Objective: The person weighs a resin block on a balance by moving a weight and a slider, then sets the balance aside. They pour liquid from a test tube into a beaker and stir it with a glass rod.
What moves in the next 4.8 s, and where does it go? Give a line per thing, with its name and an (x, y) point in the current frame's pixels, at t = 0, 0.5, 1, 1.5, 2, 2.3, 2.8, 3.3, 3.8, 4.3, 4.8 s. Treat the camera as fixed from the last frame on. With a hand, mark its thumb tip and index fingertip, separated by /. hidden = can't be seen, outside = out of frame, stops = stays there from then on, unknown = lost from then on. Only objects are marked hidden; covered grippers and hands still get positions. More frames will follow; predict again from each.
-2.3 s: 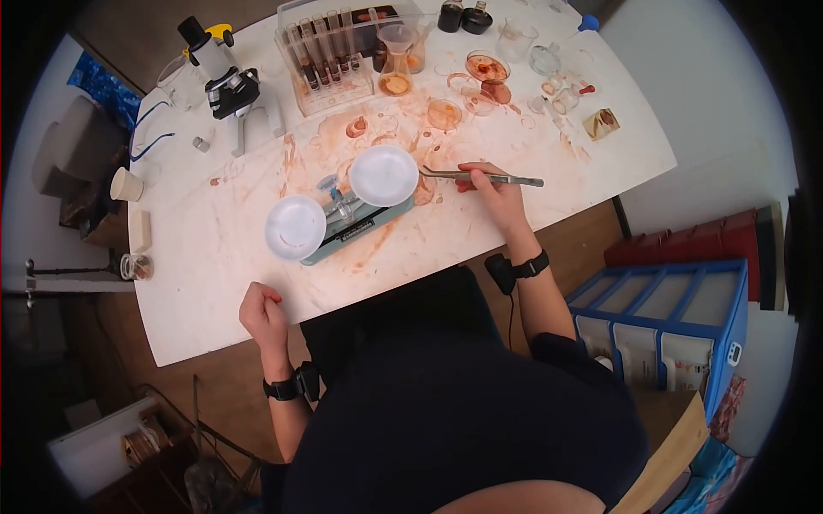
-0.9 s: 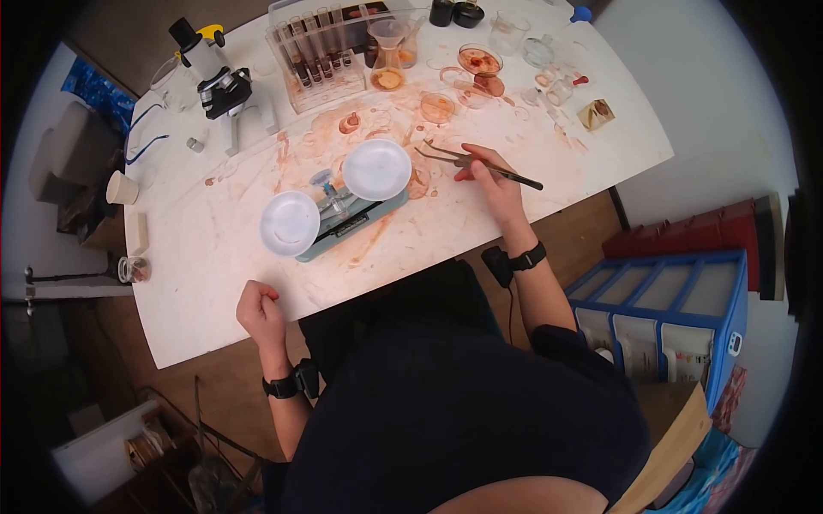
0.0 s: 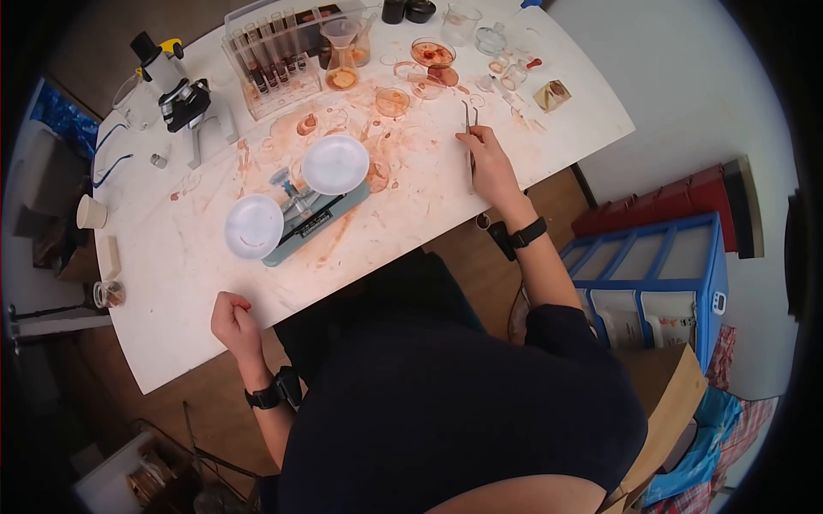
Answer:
metal tweezers: (472, 141) (470, 150) (459, 154) stops
petri dish with red-smeared glass slide: (428, 87) (428, 87) (428, 87) (426, 87) (404, 60) (274, 125) (243, 228) stops
right hand: (477, 155)/(462, 136) (479, 152)/(465, 137) (446, 98)/(436, 71) (425, 95)/(416, 66) (408, 76)/(383, 35) (270, 144)/(233, 103) (256, 239)/(208, 223) (258, 243)/(211, 230) (252, 242)/(206, 227) (400, 103)/(394, 69) (387, 112)/(389, 73)

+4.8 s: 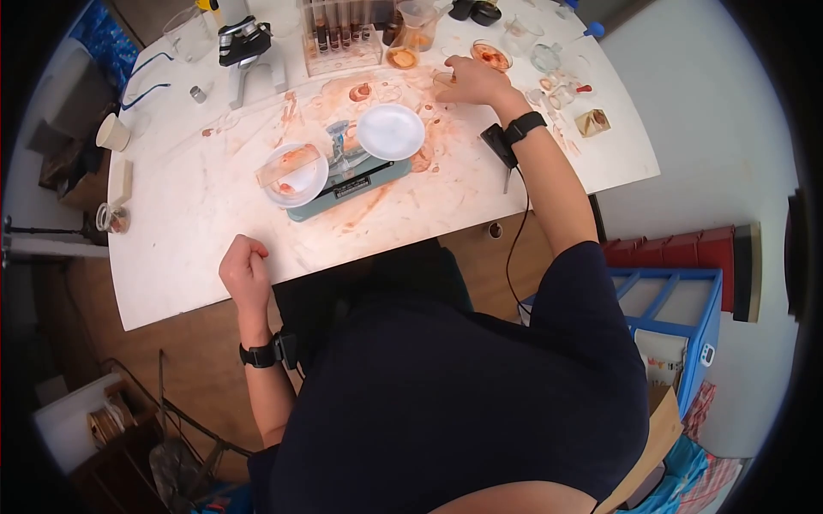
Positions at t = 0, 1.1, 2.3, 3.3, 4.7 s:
petri dish with orange-spotted glass slide: (446, 86) (391, 121) (391, 143) stops
left hand: (250, 252)/(258, 254) (250, 251)/(258, 253) (297, 243)/(281, 207) (278, 228)/(237, 197) (286, 233)/(235, 193)
right hand: (442, 99)/(450, 64) (397, 137)/(377, 82) (402, 193)/(409, 155) (413, 192)/(435, 162) (417, 194)/(445, 138)

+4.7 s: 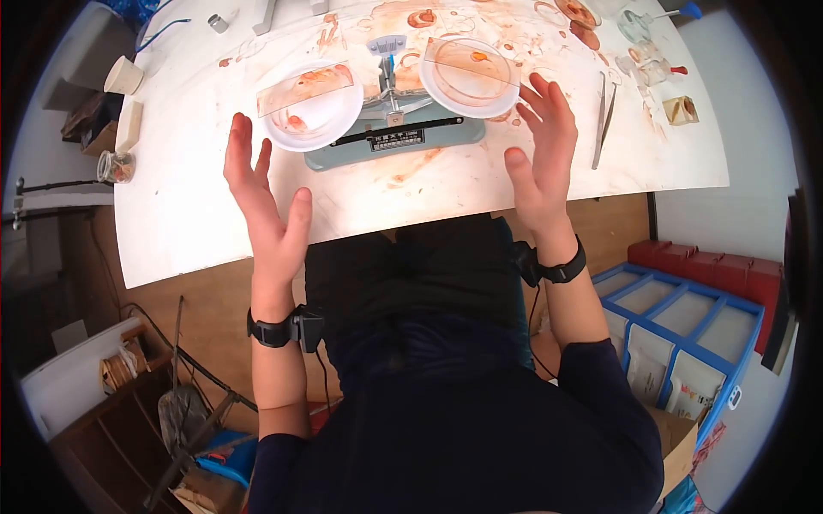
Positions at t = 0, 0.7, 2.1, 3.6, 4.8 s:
left hand: (305, 184)/(233, 126) (327, 170)/(294, 121) (325, 171)/(285, 121) unknown
right hand: (503, 149)/(547, 79) (478, 138)/(490, 79) (480, 136)/(492, 84) unknown

